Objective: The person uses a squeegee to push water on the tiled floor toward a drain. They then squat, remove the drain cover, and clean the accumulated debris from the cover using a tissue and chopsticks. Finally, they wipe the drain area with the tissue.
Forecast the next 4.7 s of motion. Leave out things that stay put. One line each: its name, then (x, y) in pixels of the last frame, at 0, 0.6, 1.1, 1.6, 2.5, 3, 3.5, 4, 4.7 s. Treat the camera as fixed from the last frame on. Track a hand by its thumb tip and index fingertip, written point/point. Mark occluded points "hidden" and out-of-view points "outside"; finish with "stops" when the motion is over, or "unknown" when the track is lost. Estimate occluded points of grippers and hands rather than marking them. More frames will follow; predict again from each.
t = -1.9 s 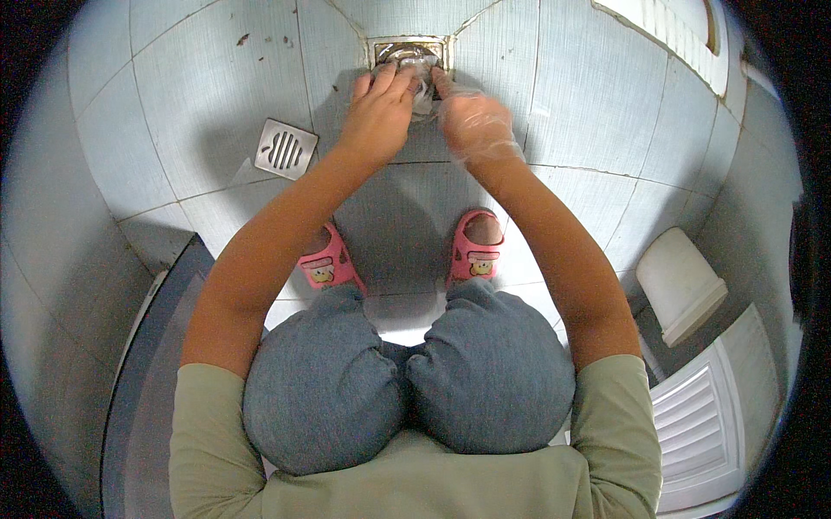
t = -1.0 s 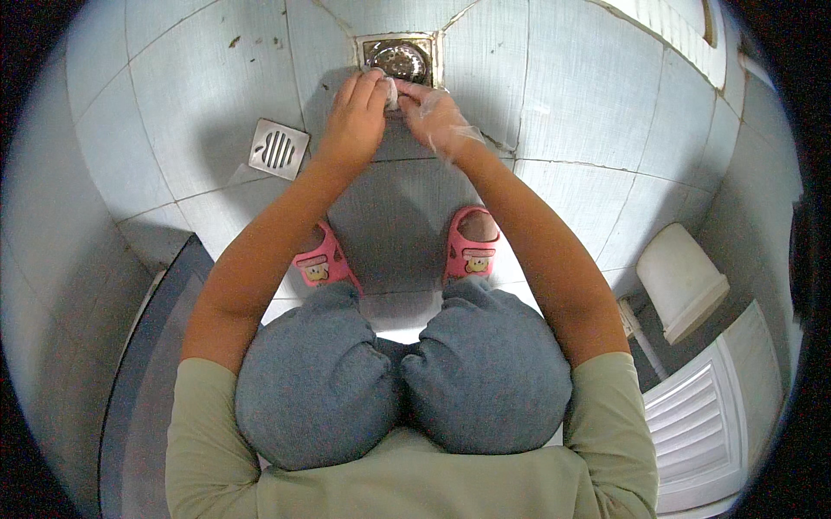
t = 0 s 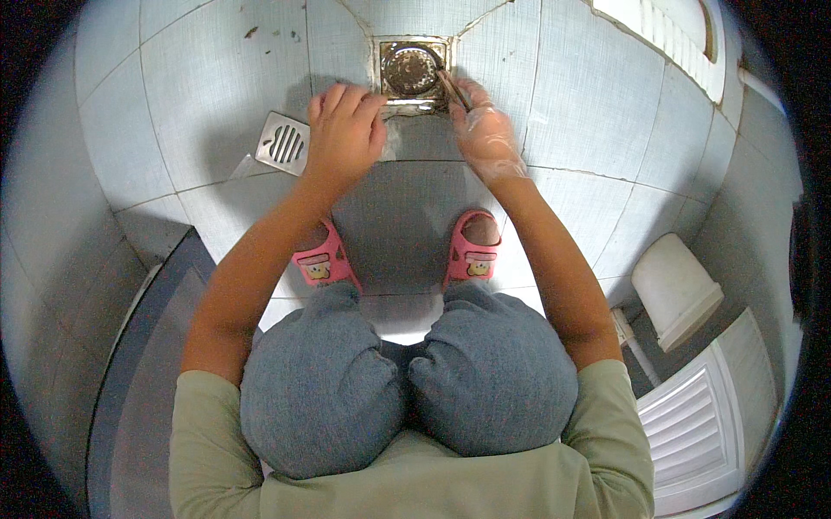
round perforated metal drain strainer: (412, 69) (412, 69) (412, 69) (412, 69) (410, 69) (410, 71) (503, 100) (437, 128) (412, 138)
pair of wooden chopsticks: (453, 90) (440, 89) (439, 79) (440, 75) (420, 40) (429, 30) (552, 75) (501, 102) (482, 117)
left hand: (376, 123)/(382, 104) (388, 103)/(389, 89) (388, 103)/(392, 88) (388, 102)/(390, 91) (393, 88)/(394, 81) (376, 73)/(381, 63) (355, 122)/(359, 109) (411, 163)/(398, 87) (412, 174)/(408, 104)
right hand: (457, 104)/(460, 91) (447, 102)/(448, 85) (442, 90)/(446, 75) (443, 72)/(434, 80) (439, 61)/(437, 58) (434, 48)/(445, 48) (526, 94)/(530, 99) (464, 123)/(474, 126) (438, 135)/(447, 135)

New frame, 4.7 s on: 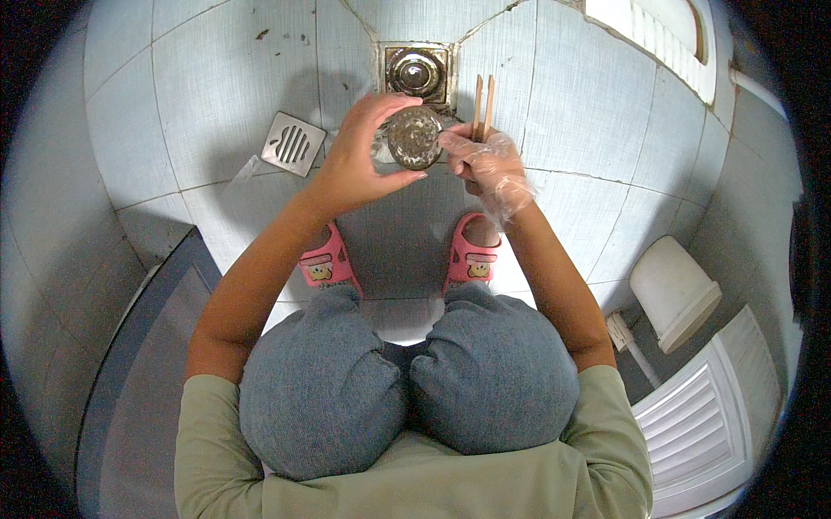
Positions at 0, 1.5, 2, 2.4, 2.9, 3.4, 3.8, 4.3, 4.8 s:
round perforated metal drain strainer: (415, 138) (260, 142) (265, 143) (240, 176) (230, 197) (239, 192) (242, 194) (253, 191) (323, 112)
crumpled white tissue: (382, 148) (382, 148) (382, 148) (355, 85) (267, 28) outside (333, 41) (413, 125) (443, 106)
pair of wooden chopsticks: (483, 112) (526, 115) (525, 134) stops
left hand: (416, 172)/(413, 104) (274, 154)/(247, 129) (277, 158)/(249, 132) (256, 191)/(224, 166) (248, 212)/(218, 186) (257, 211)/(226, 183) (260, 209)/(229, 180) (272, 209)/(239, 176) (334, 150)/(309, 79)
right hand: (440, 135)/(449, 137) (519, 131)/(529, 119) (411, 155)/(388, 139) (356, 86)/(345, 68) (266, 43)/(263, 36) (374, 5)/outside (345, 56)/(327, 51) (410, 126)/(409, 115) (446, 89)/(439, 85)

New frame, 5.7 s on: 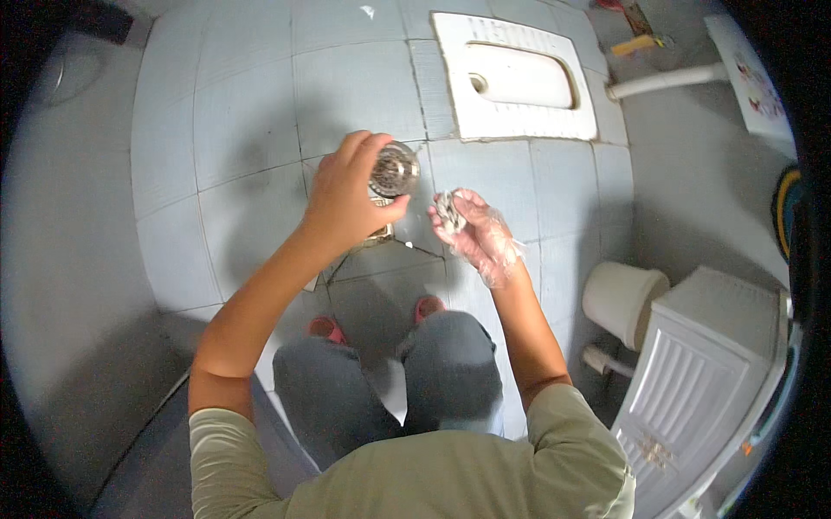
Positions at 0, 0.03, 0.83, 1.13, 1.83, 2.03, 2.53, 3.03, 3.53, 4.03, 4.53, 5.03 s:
round perforated metal drain strainer: (392, 170) (391, 166) hidden hidden hidden hidden hidden hidden outside outside stops
crumpled white tissue: (449, 213) (455, 209) (756, 269) hidden hidden hidden hidden hidden outside outside outside outside
right hand: (458, 198)/(455, 193) (467, 196)/(460, 190) (759, 265)/(745, 239) unknown

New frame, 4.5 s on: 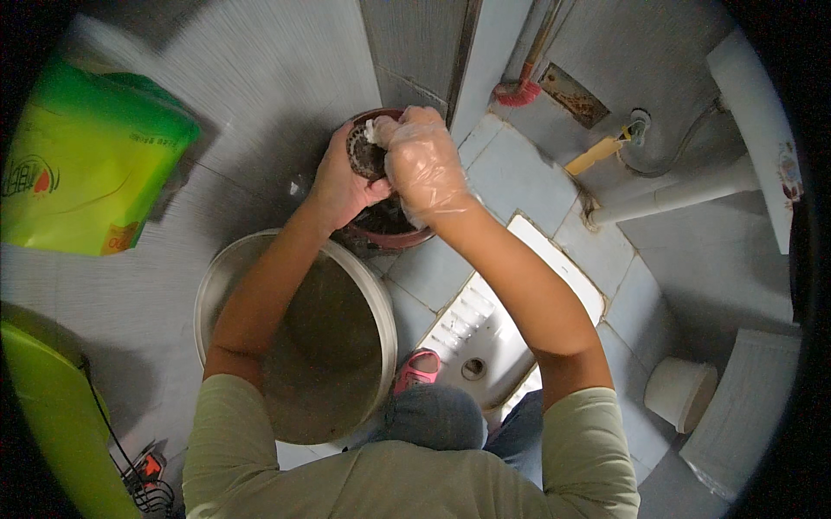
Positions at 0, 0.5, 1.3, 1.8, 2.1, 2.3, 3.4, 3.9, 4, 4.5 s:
round perforated metal drain strainer: (367, 151) (370, 141) (375, 146) (351, 150) (349, 150) (355, 157) (381, 141) (385, 122) (390, 124) (383, 131)
crumpled white tissue: (374, 131) (380, 130) (424, 138) (407, 158) (396, 164) (413, 161) (392, 128) (392, 144) (395, 150) (410, 127)
left hand: (352, 125)/(390, 129) (349, 112)/(388, 116) (395, 152)/(403, 135) (371, 145)/(373, 145) (370, 141)/(375, 140) (345, 115)/(382, 136) (360, 105)/(392, 116) (372, 94)/(416, 103) (378, 96)/(420, 106) (378, 93)/(421, 98)
right hand: (393, 151)/(381, 128) (386, 151)/(386, 134) (438, 141)/(432, 124) (433, 155)/(432, 148) (409, 165)/(401, 157) (417, 157)/(418, 150) (405, 153)/(395, 133) (383, 144)/(382, 131) (382, 148)/(378, 133) (399, 122)/(402, 111)

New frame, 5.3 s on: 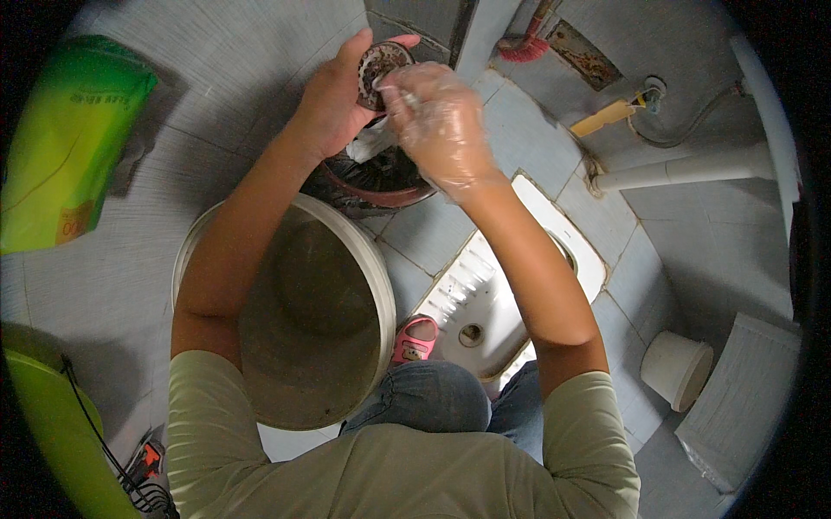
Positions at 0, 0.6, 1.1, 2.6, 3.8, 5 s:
round perforated metal drain strainer: (383, 73) (378, 81) (373, 83) (368, 82) (367, 81) (365, 88)
crumpled white tissue: (393, 91) (396, 79) (398, 69) (428, 92) (377, 99) (394, 119)
left hand: (366, 32)/(417, 42) (364, 40)/(414, 50) (356, 42)/(406, 48) (354, 47)/(396, 48) (355, 48)/(395, 46) (347, 41)/(382, 52)
right hand: (394, 84)/(393, 74) (381, 95)/(376, 83) (405, 83)/(399, 76) (423, 93)/(421, 86) (381, 105)/(386, 86) (362, 125)/(370, 120)

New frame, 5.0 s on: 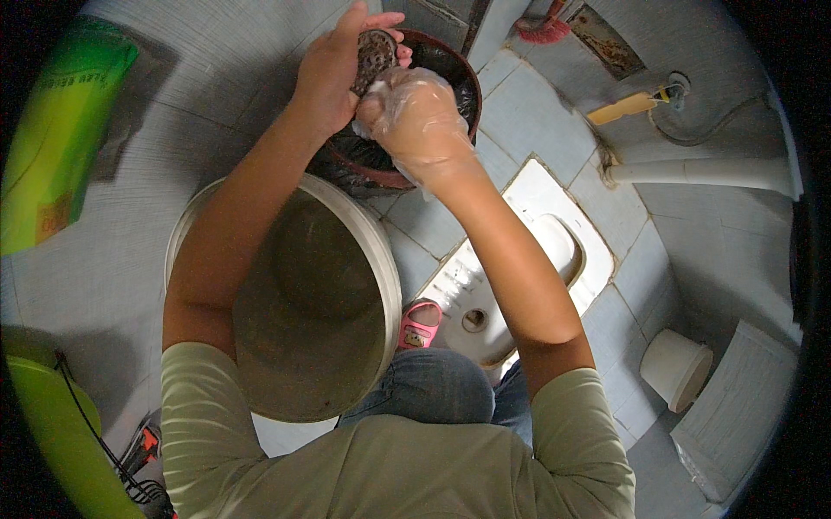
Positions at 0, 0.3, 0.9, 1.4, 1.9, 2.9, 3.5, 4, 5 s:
round perforated metal drain strainer: (374, 60) (362, 73) (337, 84) (357, 87) (357, 74) (352, 82) (351, 62) (351, 55) (371, 73)
crumpled white tissue: (406, 93) (411, 99) (426, 97) (437, 91) (383, 65) (347, 68) (384, 73) (372, 52) (419, 70)
left hand: (356, 9)/(394, 22) (358, 25)/(369, 46) (329, 39)/(366, 72) (339, 44)/(388, 61) (333, 40)/(383, 47) (328, 18)/(390, 35) (363, 61)/(384, 39) (311, 18)/(376, 23) (358, 30)/(392, 40)
right hand: (370, 98)/(379, 94) (425, 73)/(402, 72) (412, 94)/(425, 85) (433, 72)/(433, 71) (394, 79)/(392, 54) (372, 78)/(349, 56) (405, 92)/(385, 66) (392, 81)/(372, 59) (421, 70)/(426, 60)

